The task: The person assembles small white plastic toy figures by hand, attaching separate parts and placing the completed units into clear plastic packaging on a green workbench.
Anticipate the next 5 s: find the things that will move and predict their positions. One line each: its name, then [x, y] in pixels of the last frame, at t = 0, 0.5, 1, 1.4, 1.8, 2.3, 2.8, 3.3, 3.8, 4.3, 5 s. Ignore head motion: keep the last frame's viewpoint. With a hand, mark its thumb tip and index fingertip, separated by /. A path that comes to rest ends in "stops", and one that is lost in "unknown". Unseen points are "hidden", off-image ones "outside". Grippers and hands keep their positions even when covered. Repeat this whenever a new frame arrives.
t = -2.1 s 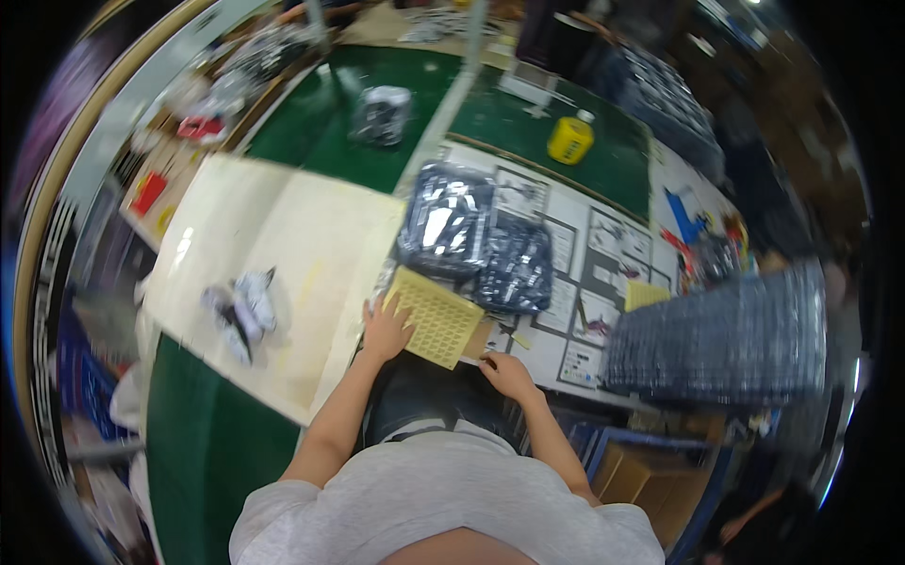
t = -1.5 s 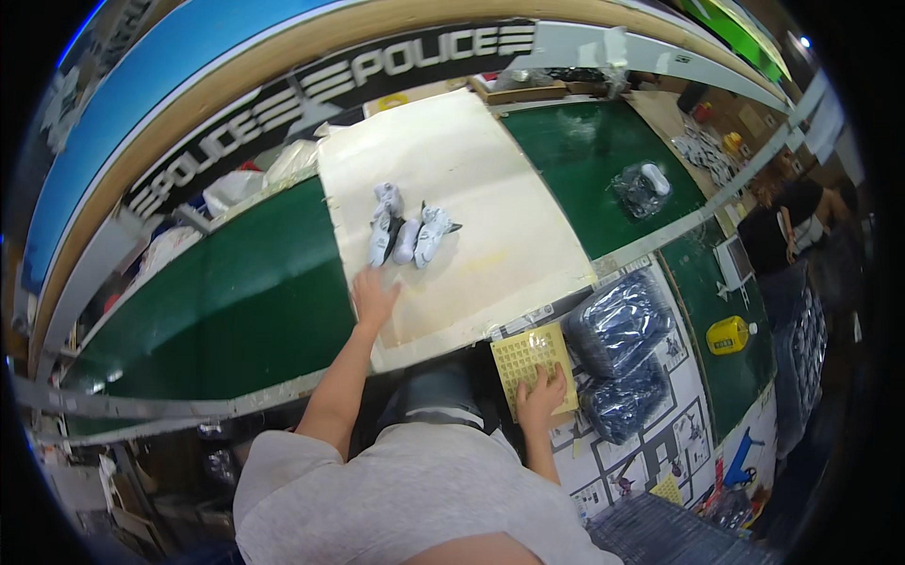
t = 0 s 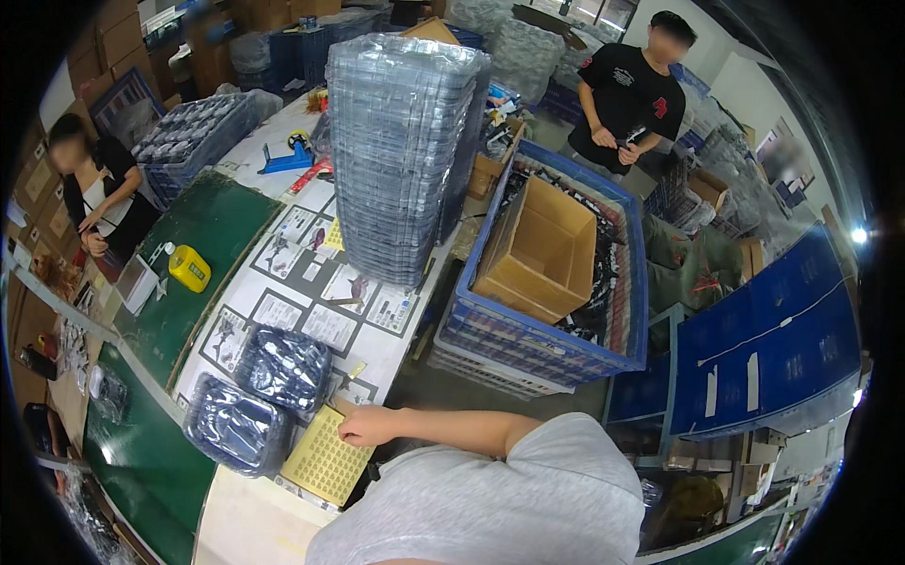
yellow sticker sheet: [330, 455] [331, 456] [330, 455] [321, 465] [326, 474] [309, 472] [332, 485] [330, 505] [333, 482] [353, 457] [353, 462]
white toy shark body: hidden outside outside [289, 546] stops
left hand: [274, 551]/outside outside outside [288, 514]/[260, 527] [307, 485]/[287, 482] [304, 503]/[279, 495] [316, 487]/[308, 483] [281, 509]/[292, 519] [285, 514]/[300, 512] [375, 453]/[338, 441] unknown
right hand: [349, 440]/[348, 438] [384, 405]/[384, 403] [324, 444]/[308, 435] [323, 445]/[310, 437] [338, 431]/[302, 409] [337, 430]/[320, 421] [330, 472]/[316, 463] [330, 458]/[339, 448] [324, 385]/[339, 397] [357, 411]/[353, 402] [350, 418]/[343, 417]

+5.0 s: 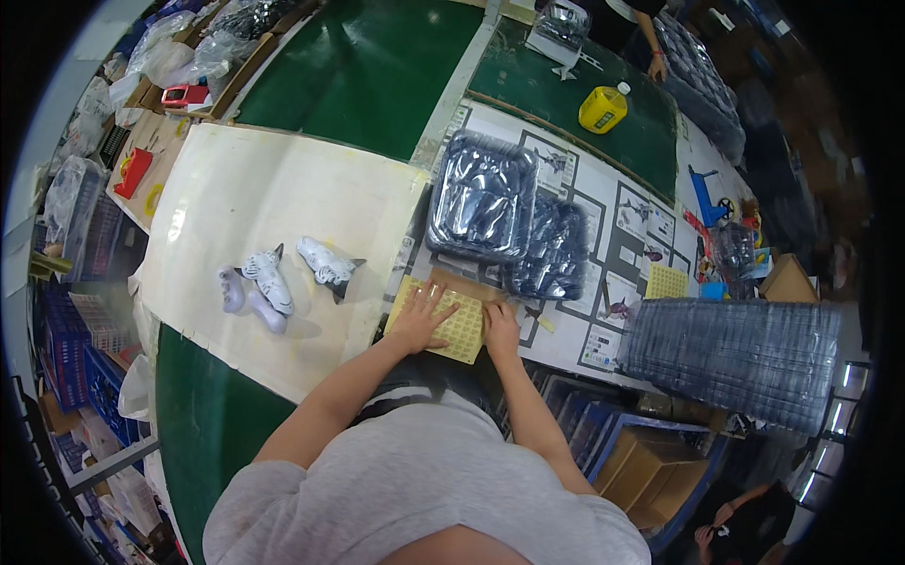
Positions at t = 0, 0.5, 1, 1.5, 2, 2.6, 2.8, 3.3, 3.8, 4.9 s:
yellow sticker sheet: [436, 319] [435, 323] [442, 337] [444, 321] [447, 335] [420, 304] [420, 304] [420, 304] [421, 303] [427, 300]
right hand: [484, 313]/[484, 304] [485, 311]/[492, 309] [491, 321]/[493, 319] [488, 318]/[492, 315] [491, 318]/[495, 322] [475, 300]/[477, 293] [476, 301]/[476, 293] [478, 305]/[479, 297] [477, 301]/[479, 297] [484, 314]/[482, 310]

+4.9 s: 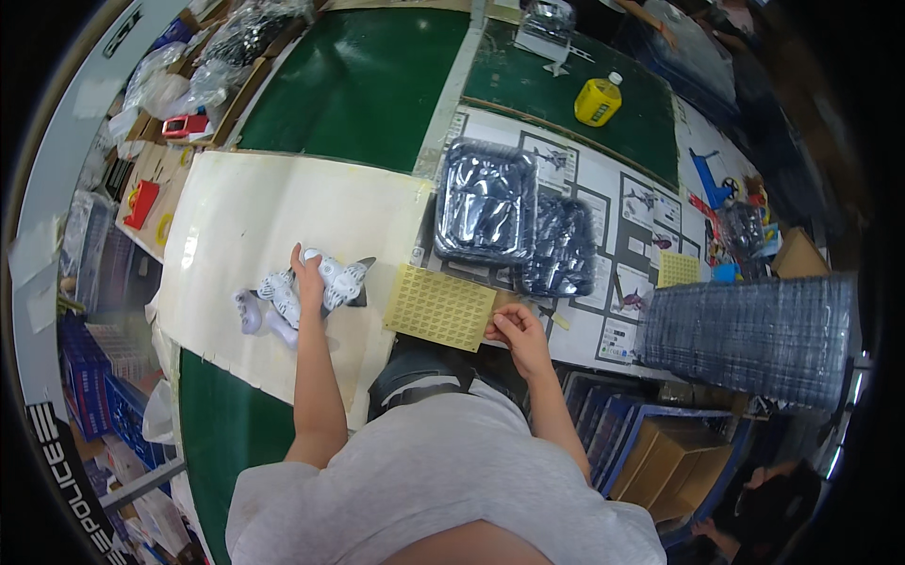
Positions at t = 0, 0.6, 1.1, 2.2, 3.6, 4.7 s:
yellow sticker sheet: [440, 308] [440, 308] [440, 308] [437, 308] [421, 320] [426, 323]
white toy shark body: [337, 280] [460, 354] [454, 357] [344, 260] stops
white toy shark body: [280, 295] [280, 295] [280, 295] [285, 296] [331, 309] [401, 336]
left hand: [319, 254]/[302, 245] [463, 318]/[484, 294] [461, 331]/[470, 299] [293, 313]/[247, 315] [290, 274]/[305, 256] [401, 290]/[393, 278]
right hand: [497, 317]/[495, 313] [487, 334]/[500, 313] [475, 334]/[490, 328] [480, 294]/[484, 285] [458, 292]/[457, 290] [443, 325]/[453, 330]

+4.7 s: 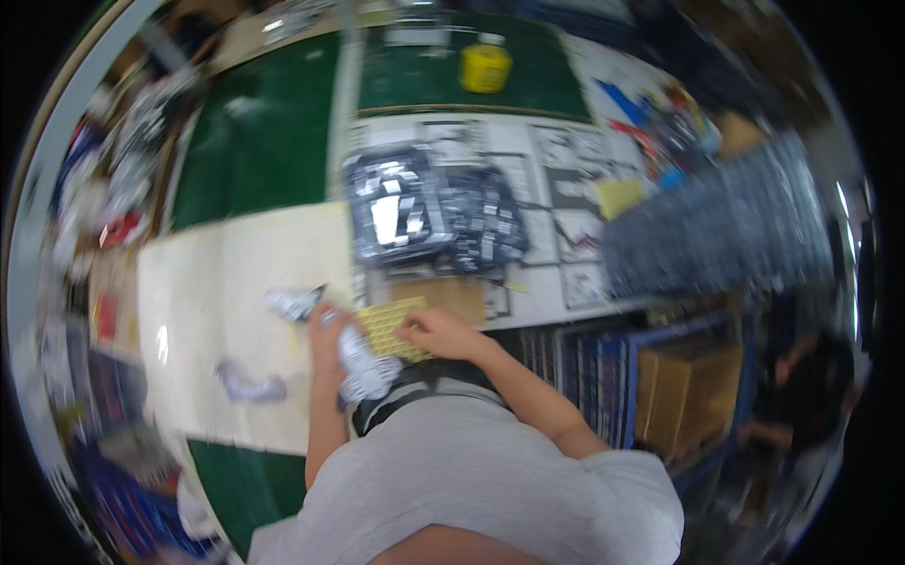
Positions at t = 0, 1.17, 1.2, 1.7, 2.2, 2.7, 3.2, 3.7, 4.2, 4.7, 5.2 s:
white toy shark body: [294, 304] [294, 304] [294, 304] [294, 304] [294, 304] [294, 304] [294, 304] [294, 304] [284, 312] [237, 292] [258, 243]
white toy shark body: [361, 359] [454, 340] [452, 340] [418, 290] [418, 293] [436, 320] [413, 341] [574, 210] [565, 232] [552, 225] [552, 225]
segmented toy shark tail: hidden hidden hidden [767, 432] [527, 332] [522, 337] [515, 338] [599, 298] [568, 290] [560, 282] [560, 282]
left hand: [348, 316]/[337, 308] [476, 323]/[470, 327] [473, 323]/[469, 326] [414, 267]/[436, 264] [384, 286]/[409, 260] [411, 341]/[419, 274] [397, 375]/[387, 292] [288, 338]/[288, 333] [268, 291]/[276, 296] [256, 300]/[241, 283] [244, 234]/[269, 205]
right hand: [397, 334]/[410, 335] [634, 452]/[635, 459] [646, 451]/[647, 458] [758, 474]/[777, 445] [531, 331]/[530, 297] [508, 354]/[515, 312] [496, 365]/[500, 314] [600, 269]/[602, 265] [574, 278]/[594, 273] [634, 450]/[634, 448] [704, 495]/[709, 492]

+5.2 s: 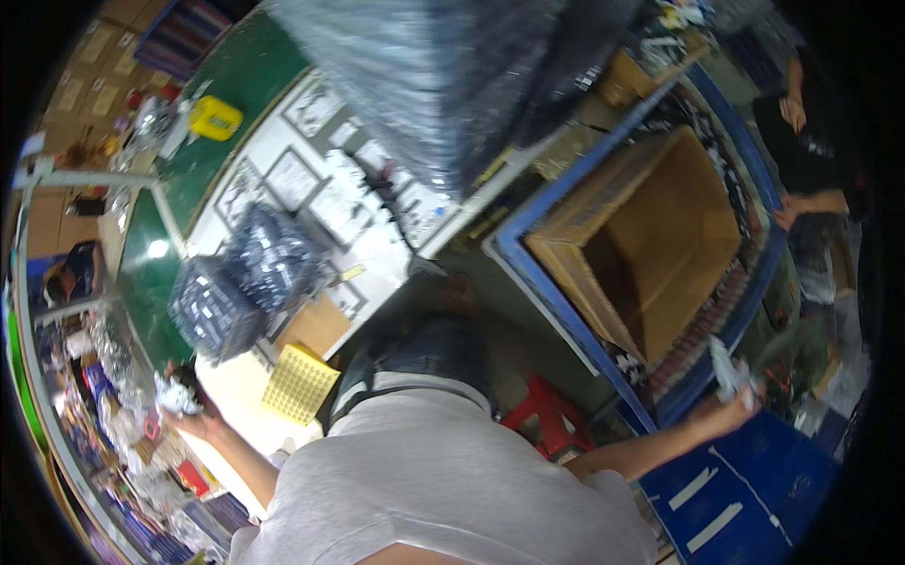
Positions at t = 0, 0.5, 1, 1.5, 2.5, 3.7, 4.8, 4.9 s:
white toy shark body: [178, 393] [212, 362] [197, 398] [316, 177] [341, 177] stops
segmented toy shark tail: [730, 374] [250, 386] [250, 379] [365, 266] [382, 225] stops
white toy remote controller: [267, 468] [267, 468] [267, 468] [267, 468] [277, 468] [184, 421] [188, 441] [190, 442]
grey wiping cloth: hidden hidden hidden hidden [333, 278] [235, 425] [289, 293] [282, 323]
left hand: [160, 403]/[163, 371] [180, 393]/[180, 336] [185, 432]/[166, 373] [262, 381]/[261, 377] [288, 444]/[299, 456] [220, 374]/[230, 361] [212, 387]/[233, 366] [215, 387]/[234, 364]
right hand: [747, 384]/[757, 371] [264, 401]/[237, 348] [255, 400]/[241, 353] [345, 225]/[368, 212] [338, 265]/[340, 262] [259, 428]/[230, 434] [270, 263]/[266, 257] [262, 288]/[255, 281]

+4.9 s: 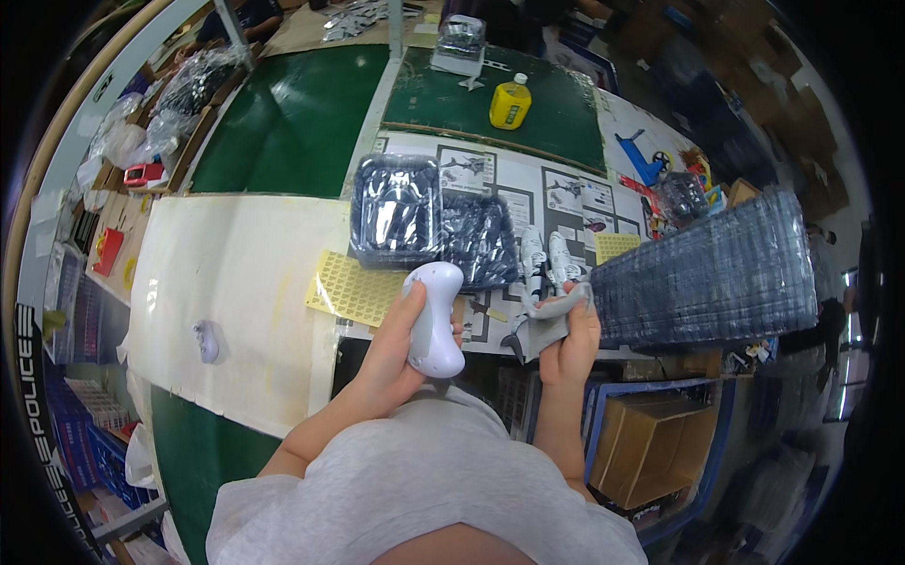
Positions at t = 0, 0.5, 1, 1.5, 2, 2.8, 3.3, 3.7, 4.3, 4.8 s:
white toy remote controller: [434, 319] [508, 339] [556, 354] [545, 340] [505, 339] [475, 317] [474, 325] [439, 285] [408, 178] [367, 191]
grey wiping cloth: [547, 323] [482, 338] [507, 345] [547, 326] [527, 315] [501, 320] [496, 348] [459, 282] [521, 159] [537, 130]
left hand: [412, 284]/[439, 288] [471, 350]/[444, 277] [493, 320]/[489, 278] [505, 322]/[499, 286] [478, 359]/[504, 313] [469, 324]/[471, 304] [476, 339]/[467, 294] [457, 318]/[437, 265] [422, 232]/[399, 196] [377, 221]/[360, 201]
right hand: [577, 298]/[562, 283] [463, 312]/[459, 275] [520, 315]/[514, 286] [578, 292]/[553, 278] [559, 304]/[523, 293] [499, 346]/[515, 313] [510, 323]/[517, 312] [475, 262]/[469, 259] [540, 155]/[536, 151] [535, 124]/[541, 131]

